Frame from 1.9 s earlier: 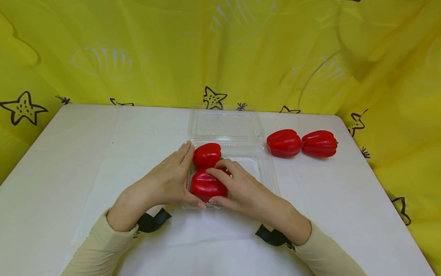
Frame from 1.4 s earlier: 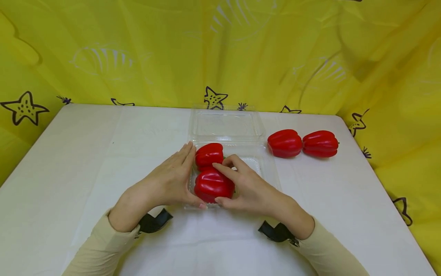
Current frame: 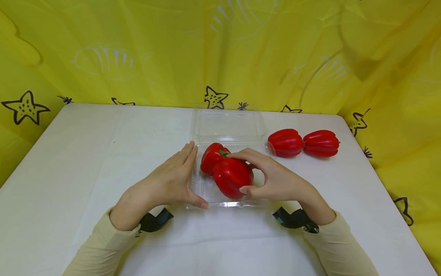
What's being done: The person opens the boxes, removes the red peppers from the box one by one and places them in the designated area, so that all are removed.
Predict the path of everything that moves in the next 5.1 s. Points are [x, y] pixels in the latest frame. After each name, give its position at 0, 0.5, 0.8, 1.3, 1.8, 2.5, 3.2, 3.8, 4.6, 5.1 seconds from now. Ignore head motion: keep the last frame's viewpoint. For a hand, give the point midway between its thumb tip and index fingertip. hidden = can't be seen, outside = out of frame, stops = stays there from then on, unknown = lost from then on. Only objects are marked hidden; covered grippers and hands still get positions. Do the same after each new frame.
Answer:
large red bell pepper: [234, 178] [252, 168] [262, 161] [274, 152] [287, 148] [295, 154] [292, 168] stops
right hand: [236, 176] [256, 166] [266, 159] [278, 151] [290, 149] [298, 152] [292, 169] [290, 170] [273, 155] [244, 162]

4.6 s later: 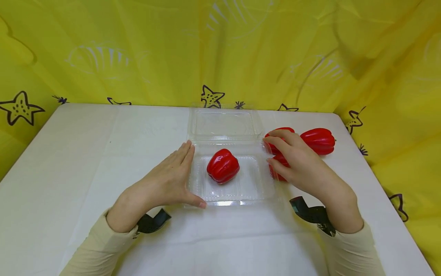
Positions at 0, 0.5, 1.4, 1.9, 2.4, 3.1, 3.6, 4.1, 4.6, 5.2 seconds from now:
small red bell pepper: [223, 166] [223, 166] [226, 170] [230, 175] [232, 175] [236, 171] [245, 163] [255, 158] [271, 155] [290, 150]
right hand: [269, 153] [241, 161] [227, 173] [229, 177] [228, 175] [233, 172] [243, 164] [255, 159] [269, 157] [291, 151]

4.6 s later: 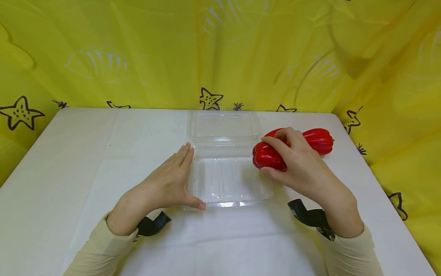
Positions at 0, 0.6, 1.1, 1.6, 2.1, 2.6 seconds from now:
small red bell pepper: [269, 156] [288, 151] [305, 148] [319, 149] [323, 157] [319, 163]
right hand: [267, 157] [289, 151] [307, 150] [321, 150] [321, 157] [317, 164]

